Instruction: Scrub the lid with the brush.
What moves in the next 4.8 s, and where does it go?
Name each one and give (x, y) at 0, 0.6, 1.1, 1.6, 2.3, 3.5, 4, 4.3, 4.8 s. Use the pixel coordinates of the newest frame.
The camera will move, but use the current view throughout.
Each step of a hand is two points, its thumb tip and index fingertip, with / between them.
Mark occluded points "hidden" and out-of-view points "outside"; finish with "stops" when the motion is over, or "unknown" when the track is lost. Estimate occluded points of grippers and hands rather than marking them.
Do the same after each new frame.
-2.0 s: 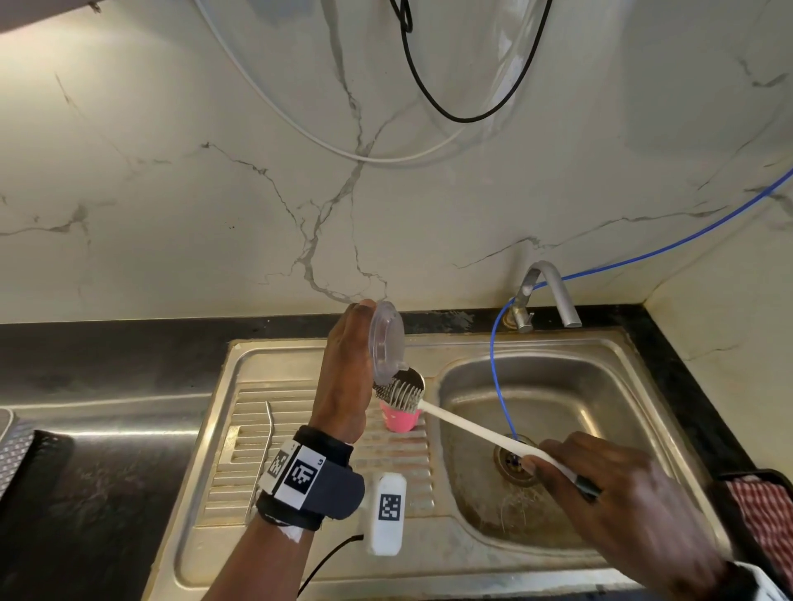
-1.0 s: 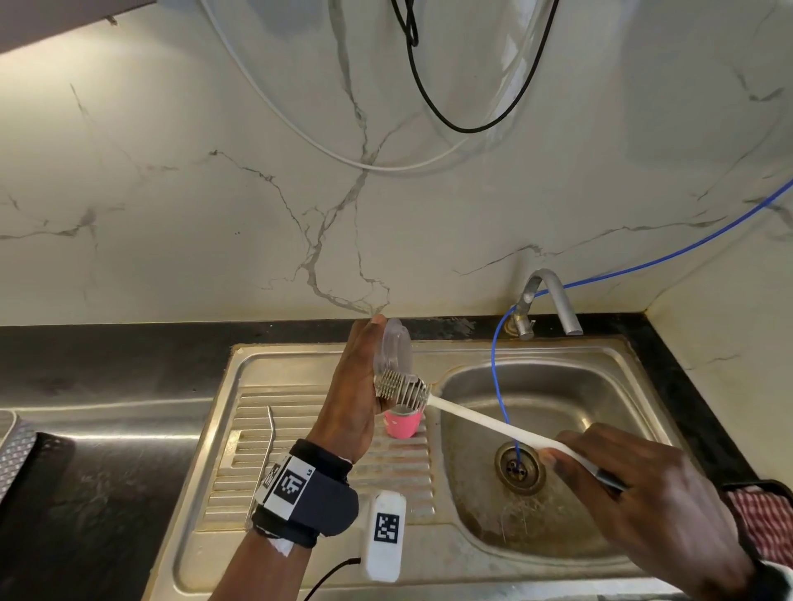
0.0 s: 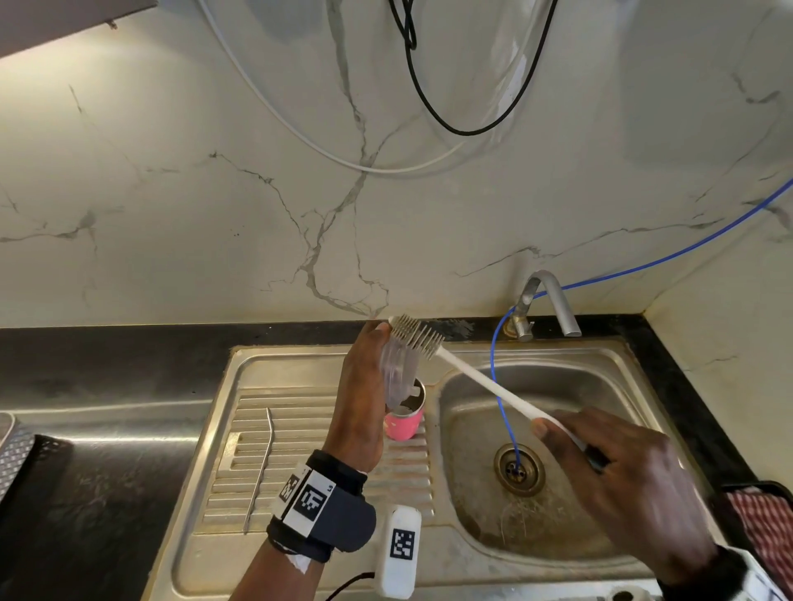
clear plastic lid: (399, 369) (404, 355) (396, 322) (374, 330) (403, 354) (358, 335) (358, 329) (375, 332) (364, 336)
white and grey bottle brush: (501, 392) (471, 383) (461, 408) (462, 410) (457, 390) (493, 406) (485, 407) (478, 384) (492, 425)
left hand: (392, 322)/(411, 331) (385, 325)/(395, 321) (367, 303)/(386, 306) (344, 304)/(373, 316) (369, 308)/(386, 314) (342, 296)/(383, 309) (342, 294)/(375, 298) (358, 299)/(389, 296) (355, 311)/(381, 317)
right hand: (549, 430)/(541, 428) (511, 431)/(503, 434) (506, 454)/(503, 441) (506, 451)/(499, 445) (488, 443)/(484, 441) (539, 453)/(528, 457) (528, 463)/(515, 468) (510, 444)/(502, 457) (543, 478)/(534, 466)

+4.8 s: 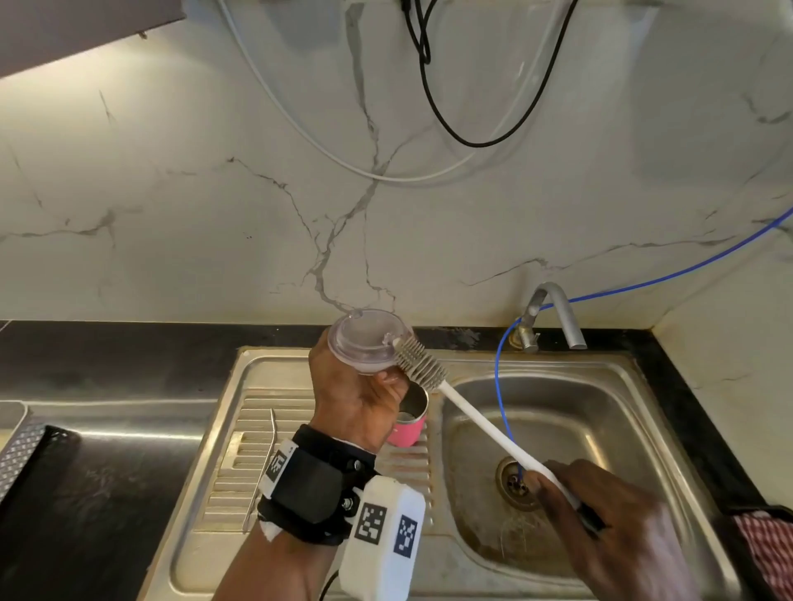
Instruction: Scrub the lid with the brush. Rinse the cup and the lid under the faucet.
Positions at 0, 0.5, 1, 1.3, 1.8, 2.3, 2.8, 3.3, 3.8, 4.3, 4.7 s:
clear plastic lid: (369, 340) (405, 362) (383, 337) (414, 352) (401, 350) (402, 391) (414, 479) (429, 479) stops
white and grey bottle brush: (493, 432) (465, 395) (474, 423) (480, 391) (489, 410) (482, 446) (550, 506) (668, 450) (676, 405) stops
pink steel cup: (410, 419) (410, 419) (410, 419) (410, 419) (410, 419) (410, 419) (410, 419) (410, 419) (410, 419) (499, 379) (594, 353)
left hand: (362, 314)/(386, 321) (385, 330)/(407, 341) (367, 309)/(386, 321) (395, 321)/(409, 329) (389, 322)/(407, 322) (393, 362)/(419, 377) (424, 461)/(414, 452) (434, 505)/(423, 460) (415, 481)/(400, 471) (430, 425)/(383, 375) (529, 412)/(484, 354)
right hand: (542, 487)/(533, 476) (507, 452)/(502, 460) (507, 477)/(499, 478) (508, 442)/(515, 477) (527, 468)/(516, 477) (510, 494)/(525, 536) (585, 558)/(592, 586) (684, 474)/(676, 460) (682, 427)/(693, 430) (581, 422)/(579, 405) (532, 432)/(538, 391)

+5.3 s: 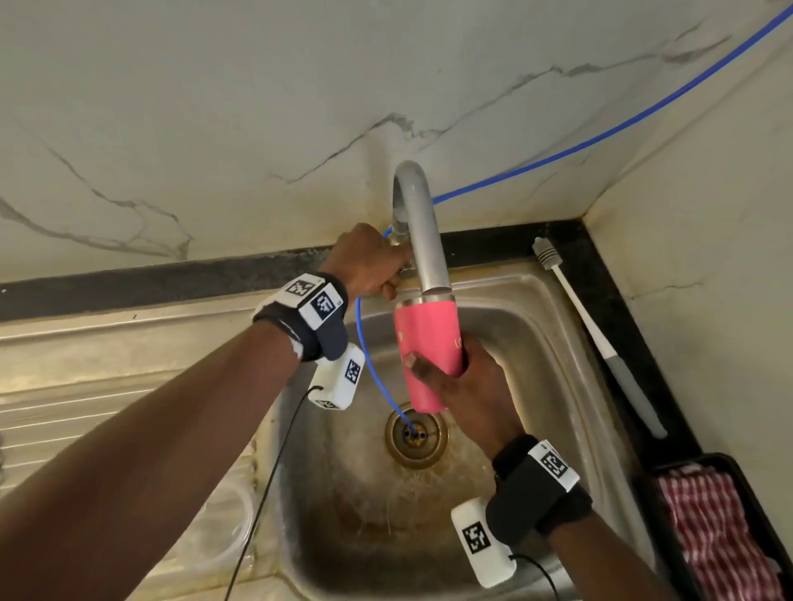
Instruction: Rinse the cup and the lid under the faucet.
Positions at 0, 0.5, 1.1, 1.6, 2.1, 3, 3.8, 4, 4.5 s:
pink steel cup: (429, 349) (422, 349) (424, 340) (419, 362) (422, 357) (428, 363) (413, 334) (421, 345) (425, 351)
left hand: (413, 249)/(398, 274) (404, 262)/(397, 273) (395, 257)/(416, 298) (404, 301)/(432, 313) (399, 284)/(428, 302) (416, 296)/(411, 294) (390, 263)/(395, 275) (390, 265)/(408, 280) (409, 288)/(410, 306)
right hand: (410, 356)/(435, 340) (404, 348)/(429, 334) (430, 327)/(437, 304) (418, 337)/(443, 273) (424, 327)/(453, 268) (436, 288)/(429, 302) (415, 327)/(431, 281) (427, 306)/(431, 283) (416, 316)/(443, 272)

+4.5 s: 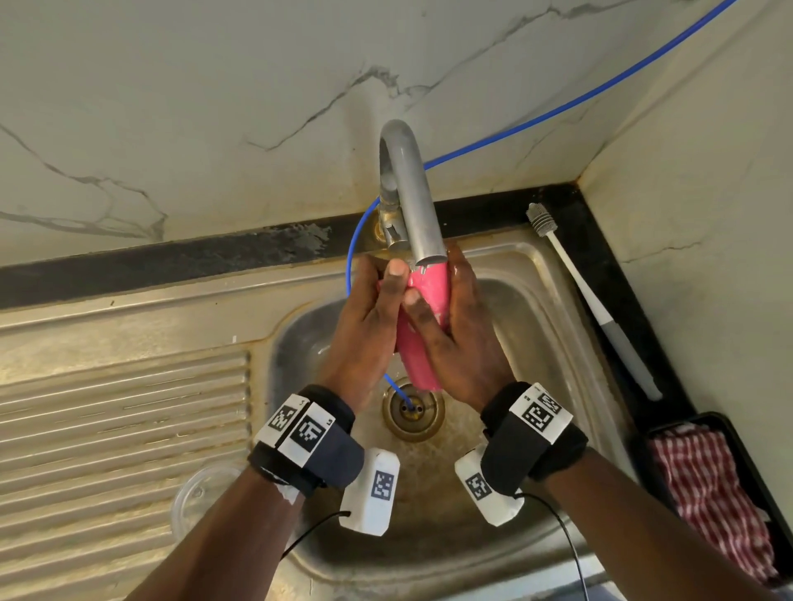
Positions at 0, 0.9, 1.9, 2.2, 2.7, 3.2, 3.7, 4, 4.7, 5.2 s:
pink steel cup: (421, 325) (426, 327) (396, 310) (409, 320) (416, 331) (417, 325) (418, 328) (422, 335) (409, 312) (412, 328)
left hand: (401, 259)/(403, 279) (398, 265)/(404, 287) (351, 237)/(388, 258) (365, 245)/(405, 264) (369, 245)/(418, 274) (372, 244)/(418, 271) (371, 244)/(425, 265) (403, 249)/(413, 270) (355, 222)/(400, 252) (361, 251)/(414, 272)
right hand: (410, 289)/(437, 241) (441, 273)/(427, 265) (397, 316)/(419, 250) (402, 280)/(426, 239) (416, 280)/(451, 221) (422, 278)/(445, 222) (406, 278)/(432, 262) (433, 252)/(425, 270) (412, 308)/(424, 253) (424, 277)/(437, 237)

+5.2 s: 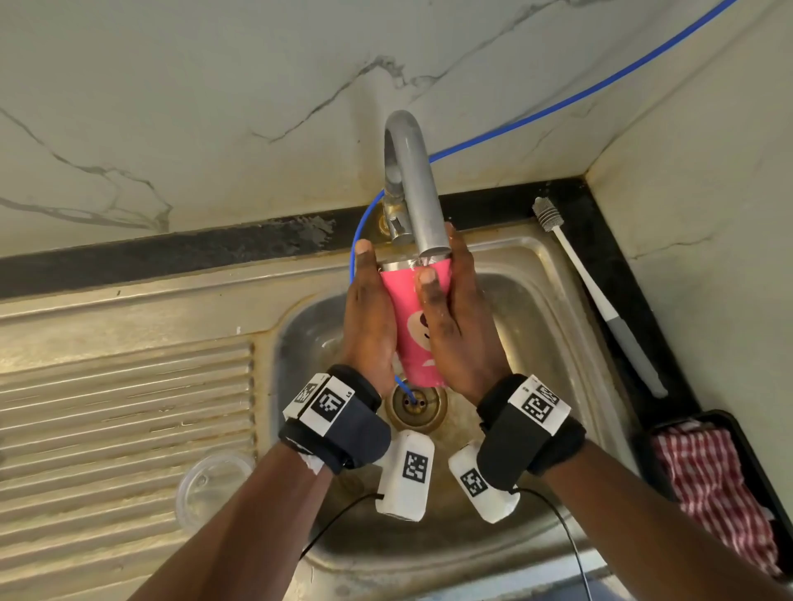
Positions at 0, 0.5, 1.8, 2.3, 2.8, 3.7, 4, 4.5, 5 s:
pink steel cup: (415, 321) (417, 317) (414, 306) (398, 302) (396, 297) (391, 294) (377, 289) (388, 297) (382, 304)
left hand: (364, 243)/(417, 265) (411, 243)/(409, 253) (376, 241)/(399, 263) (348, 282)/(393, 307) (343, 280)/(381, 295) (349, 265)/(372, 279) (339, 255)/(359, 273) (347, 274)/(363, 283) (341, 284)/(360, 294)
right hand: (427, 270)/(441, 230) (426, 262)/(425, 242) (430, 271)/(421, 256) (442, 262)/(422, 260) (445, 268)/(433, 266) (407, 297)/(404, 280) (389, 323)/(394, 317) (387, 342)/(385, 326) (385, 353)/(373, 314)

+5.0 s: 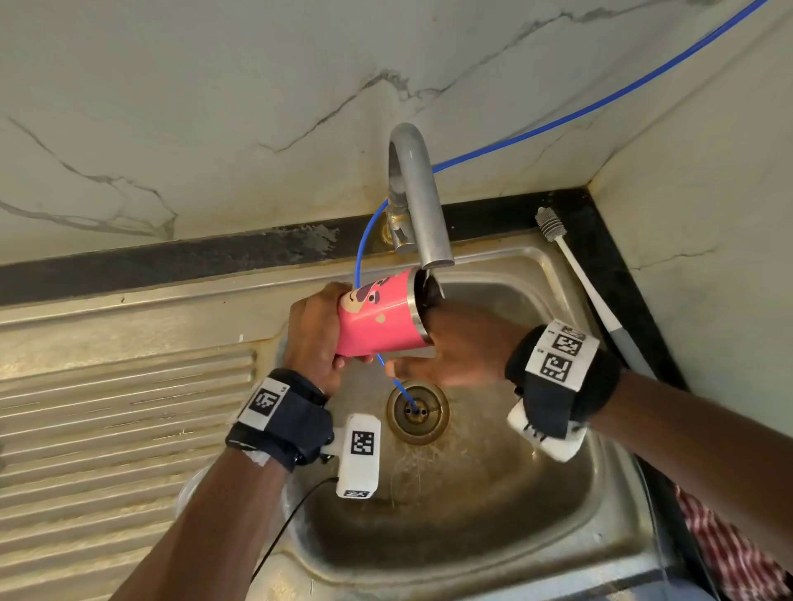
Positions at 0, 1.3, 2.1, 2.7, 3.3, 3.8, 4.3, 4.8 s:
pink steel cup: (384, 313) (391, 312) (389, 308) (391, 303) (421, 317) (444, 319) (425, 349) (378, 404)
left hand: (344, 293)/(363, 303) (357, 286)/(374, 310) (346, 282)/(370, 309) (328, 293)/(376, 325) (401, 282)/(382, 281) (478, 345)/(435, 268) (454, 384)/(402, 305) (407, 436)/(365, 366)
right hand: (387, 363)/(375, 324) (397, 348)/(399, 316) (389, 343)/(403, 340) (400, 326)/(410, 318) (443, 347)/(442, 329) (430, 372)/(459, 326) (411, 398)/(443, 334) (359, 456)/(389, 383)

